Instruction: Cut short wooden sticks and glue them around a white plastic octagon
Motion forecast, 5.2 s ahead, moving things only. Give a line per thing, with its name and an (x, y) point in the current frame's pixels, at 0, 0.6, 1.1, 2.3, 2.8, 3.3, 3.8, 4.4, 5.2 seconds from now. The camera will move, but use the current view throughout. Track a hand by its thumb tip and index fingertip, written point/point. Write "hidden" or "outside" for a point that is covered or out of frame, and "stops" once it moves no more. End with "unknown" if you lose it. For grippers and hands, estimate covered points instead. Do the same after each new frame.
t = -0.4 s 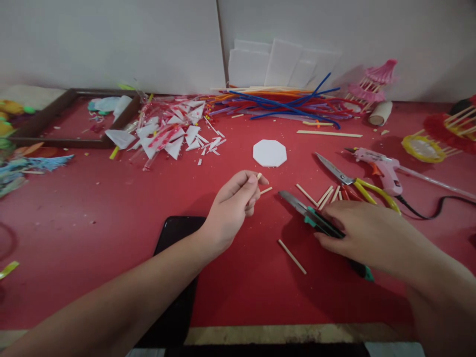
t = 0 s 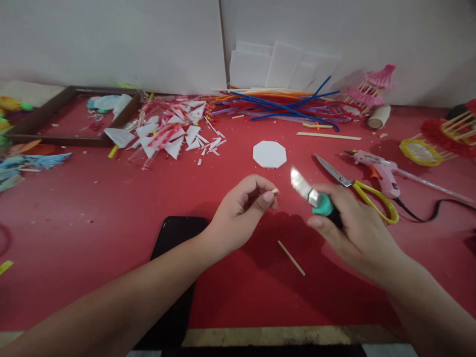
green and black utility knife: (324, 205) (314, 221) (326, 211) (320, 226) (321, 227) (324, 230) (325, 221) (342, 197) (336, 244)
short wooden stick: (274, 192) (281, 205) (293, 227) (286, 213) (289, 213) (288, 217) (287, 215) (285, 212) (274, 212)
left hand: (276, 193)/(273, 198) (278, 211)/(282, 211) (297, 218)/(292, 230) (293, 221)/(287, 220) (296, 221)/(288, 220) (299, 219)/(285, 225) (292, 219)/(278, 222) (292, 212)/(286, 221) (298, 219)/(289, 217)
right hand: (308, 213)/(309, 195) (295, 231)/(294, 209) (307, 219)/(302, 203) (294, 233)/(298, 227) (294, 233)/(298, 228) (293, 237)/(303, 233) (311, 207)/(315, 207) (317, 196)/(318, 196) (305, 227)/(295, 226)

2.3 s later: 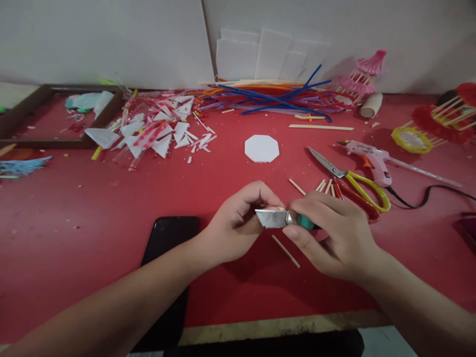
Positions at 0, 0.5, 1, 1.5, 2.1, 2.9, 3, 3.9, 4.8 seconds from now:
green and black utility knife: (306, 221) (307, 222) (309, 225) (312, 215) (329, 190) (321, 238) (322, 232) (304, 213) (303, 216)
short wooden stick: (277, 208) (280, 209) (279, 213) (277, 210) (276, 207) (266, 208) (264, 208) (264, 188) (277, 203)
left hand: (284, 216)/(278, 216) (287, 216)/(279, 216) (289, 215)/(276, 221) (282, 215)/(269, 218) (282, 207)/(277, 217) (289, 214)/(281, 213) (288, 214)/(272, 210) (270, 190)/(274, 200) (276, 209)/(284, 212)
right hand: (286, 228)/(291, 221) (285, 229)/(290, 223) (285, 232)/(295, 227) (303, 202)/(307, 200) (308, 190)/(310, 190) (297, 221)/(287, 221) (305, 219)/(289, 218) (280, 220)/(285, 203) (281, 223)/(288, 215)

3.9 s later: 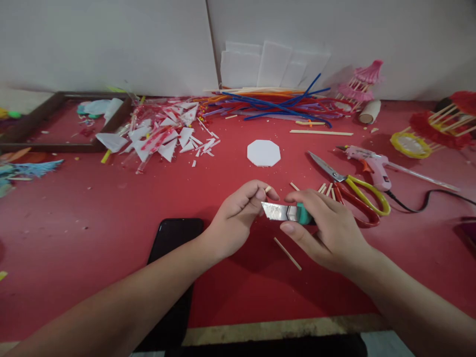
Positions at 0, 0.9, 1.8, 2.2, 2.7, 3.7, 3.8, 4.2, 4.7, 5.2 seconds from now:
green and black utility knife: (305, 214) (304, 218) (303, 220) (303, 223) (306, 225) (303, 218) (303, 218) (303, 218) (304, 220) (324, 184)
short wooden stick: (266, 190) (280, 205) (279, 207) (281, 211) (280, 214) (279, 204) (279, 204) (279, 205) (280, 208) (290, 244)
left hand: (273, 192)/(276, 203) (278, 210)/(286, 213) (283, 218)/(283, 217) (279, 218)/(280, 223) (285, 219)/(276, 225) (287, 208)/(275, 214) (287, 208)/(276, 214) (283, 210)/(277, 215) (284, 210)/(278, 219) (294, 227)/(283, 247)
right hand: (282, 222)/(286, 206) (284, 225)/(290, 217) (282, 227)/(289, 221) (282, 232)/(291, 227) (283, 230)/(301, 232) (281, 221)/(296, 225) (281, 221)/(297, 224) (282, 222)/(298, 226) (282, 225)/(299, 227) (305, 189)/(318, 202)

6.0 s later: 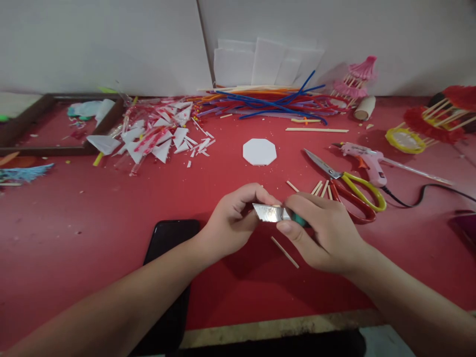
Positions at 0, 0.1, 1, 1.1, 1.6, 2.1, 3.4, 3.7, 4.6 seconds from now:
green and black utility knife: (299, 217) (299, 218) (322, 209) (317, 226) (315, 193) (293, 236) (311, 211) (319, 230) (313, 235)
short wooden stick: (275, 206) (275, 206) (278, 209) (280, 212) (300, 212) stops
short wooden stick: (285, 252) (285, 252) (285, 252) (285, 252) (285, 252) hidden (283, 216) (278, 217) (280, 220)
short wooden stick: (250, 194) (250, 194) (250, 194) (250, 194) (250, 194) (262, 191) (278, 211) (271, 210) (274, 221)
left hand: (268, 215)/(274, 211) (269, 215)/(274, 212) (285, 212)/(275, 206) (285, 214)/(274, 204) (259, 194)/(262, 192) (250, 191)/(257, 193) (291, 212)/(279, 211) (286, 208)/(274, 209) (290, 226)/(280, 222)
right hand: (277, 222)/(291, 225) (276, 223)/(290, 224) (296, 207)/(295, 195) (292, 220)/(282, 212) (307, 196)/(319, 201) (293, 236)/(297, 239) (287, 215)/(291, 227) (288, 240)/(279, 196) (286, 233)/(279, 194)

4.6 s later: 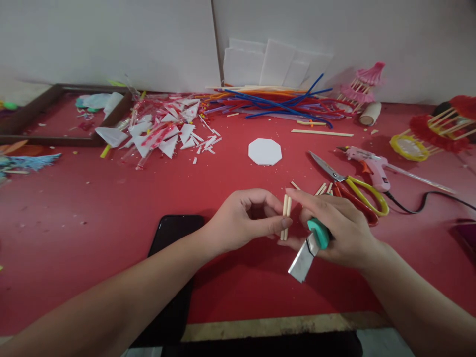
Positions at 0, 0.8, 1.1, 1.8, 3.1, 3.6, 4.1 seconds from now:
green and black utility knife: (318, 234) (325, 238) (327, 242) (317, 245) (320, 196) (305, 209) (303, 212)
short wooden stick: (287, 218) (281, 206) (282, 205) (281, 204) hidden hidden hidden
short wooden stick: (283, 217) (278, 206) (278, 205) (277, 204) (255, 184) (267, 191) (280, 199)
left hand: (295, 224)/(285, 221) (290, 210)/(276, 203) (289, 210)/(274, 202) (289, 208)/(273, 202) (260, 177)/(259, 177) (272, 201)/(273, 201) (271, 205)/(279, 204)
right hand: (290, 232)/(285, 193) (290, 228)/(288, 204) (293, 223)/(293, 225) (290, 227)/(289, 226) (300, 201)/(311, 181) (292, 213)/(291, 205) (289, 217)/(289, 211)

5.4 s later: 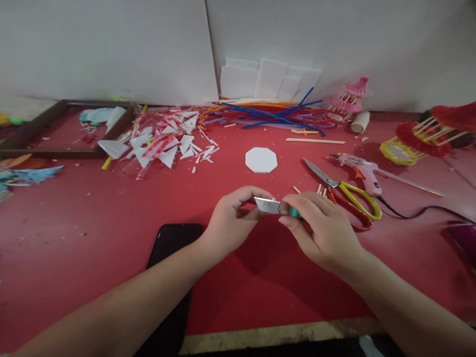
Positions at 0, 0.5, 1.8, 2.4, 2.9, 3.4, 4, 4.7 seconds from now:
green and black utility knife: (295, 211) (296, 218) (296, 222) (301, 220) (310, 203) (294, 218) (294, 222) (295, 224)
left hand: (268, 210)/(271, 205) (268, 213)/(271, 209) (262, 219)/(277, 215) (260, 215)/(275, 220) (269, 208)/(270, 212) (259, 214)/(273, 211) (259, 217)/(276, 214) (258, 219)/(275, 218)
right hand: (284, 216)/(282, 207) (285, 223)/(283, 215) (285, 227)/(281, 219) (286, 226)/(286, 220) (307, 199)/(301, 195) (283, 222)/(281, 217) (282, 226)/(279, 219) (283, 228)/(282, 222)

